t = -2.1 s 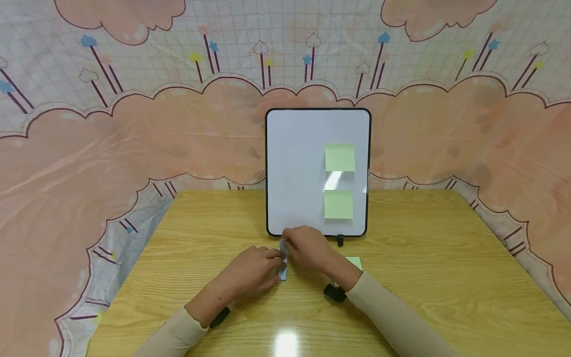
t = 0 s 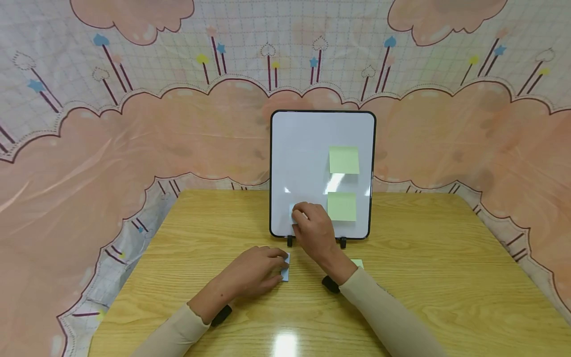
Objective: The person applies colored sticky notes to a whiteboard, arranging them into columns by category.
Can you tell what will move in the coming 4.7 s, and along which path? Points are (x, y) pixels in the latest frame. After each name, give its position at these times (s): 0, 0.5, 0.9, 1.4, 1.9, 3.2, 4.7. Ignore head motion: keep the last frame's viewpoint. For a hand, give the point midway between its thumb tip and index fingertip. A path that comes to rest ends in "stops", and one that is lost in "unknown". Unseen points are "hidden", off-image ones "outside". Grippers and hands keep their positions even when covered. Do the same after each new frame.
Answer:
narrow blue sticky note: (293, 214) (295, 196) (295, 185) (295, 169) (296, 159) stops
right hand: (289, 217) (290, 202) (290, 191) (289, 173) (291, 163) (294, 158) (288, 164)

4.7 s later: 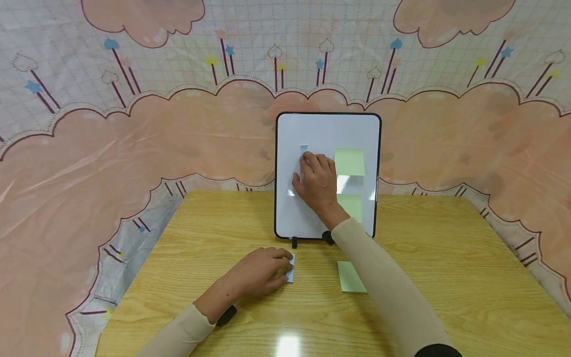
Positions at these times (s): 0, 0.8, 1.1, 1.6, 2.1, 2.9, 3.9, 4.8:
left hand: (285, 273) (286, 265) (286, 262) (285, 243) (287, 216) (297, 175) (306, 162) (304, 159)

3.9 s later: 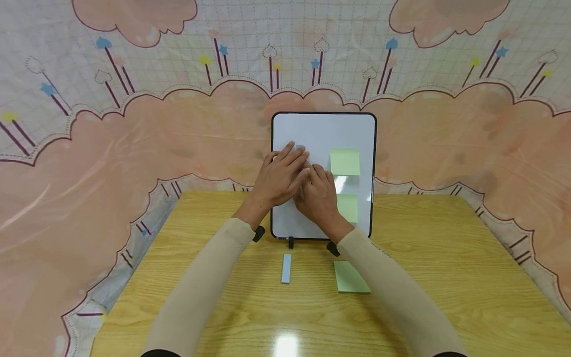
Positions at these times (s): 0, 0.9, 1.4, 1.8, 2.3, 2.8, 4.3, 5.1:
left hand: (302, 162) (300, 159) (298, 159) (298, 163) (297, 170) (295, 178) (285, 217) (282, 236)
right hand: (291, 175) (291, 176) (291, 176) (292, 179) (292, 186) (290, 190) (293, 215) (288, 233)

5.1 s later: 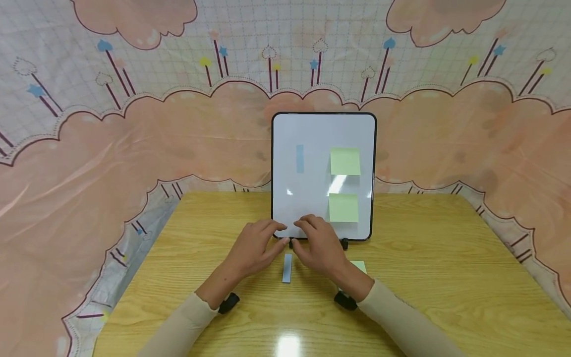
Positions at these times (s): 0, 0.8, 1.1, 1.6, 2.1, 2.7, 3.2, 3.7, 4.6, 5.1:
narrow blue sticky note: (287, 268) (287, 268) (287, 268) (287, 268) (287, 268) (287, 268) (287, 268) (286, 263) (286, 256) (287, 254)
left hand: (281, 235) (280, 257) (280, 265) (280, 271) (281, 271) (281, 268) (280, 263) (278, 264) (279, 272) (279, 274)
right hand: (288, 232) (288, 253) (286, 263) (286, 267) (286, 268) (286, 267) (283, 266) (280, 264) (279, 255) (279, 254)

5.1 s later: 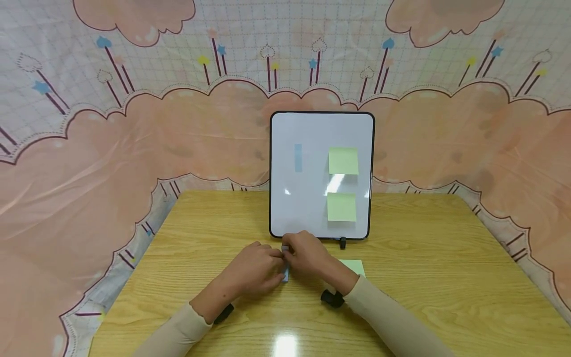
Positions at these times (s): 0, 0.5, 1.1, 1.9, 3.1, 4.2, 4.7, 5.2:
narrow blue sticky note: (285, 253) (286, 251) (286, 249) (291, 233) (297, 213) (298, 202) stops
right hand: (277, 252) (279, 250) (279, 245) (282, 235) (292, 215) (293, 206) stops

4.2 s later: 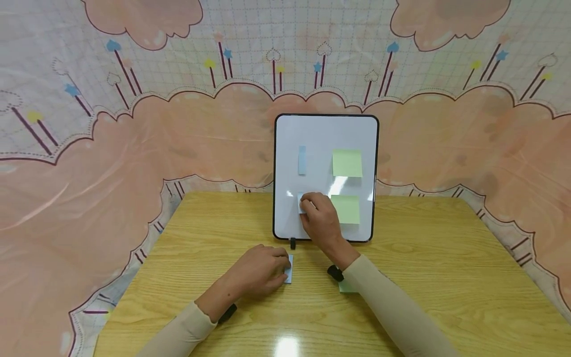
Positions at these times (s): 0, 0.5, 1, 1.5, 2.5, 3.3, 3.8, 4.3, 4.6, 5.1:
left hand: (283, 272) (283, 273) (283, 271) (283, 272) (285, 272) (289, 249) (290, 233) (293, 222) (295, 218) (298, 213)
right hand: (297, 207) (298, 209) (297, 209) (295, 208) (296, 215) (298, 219) (298, 220) (297, 223) stops

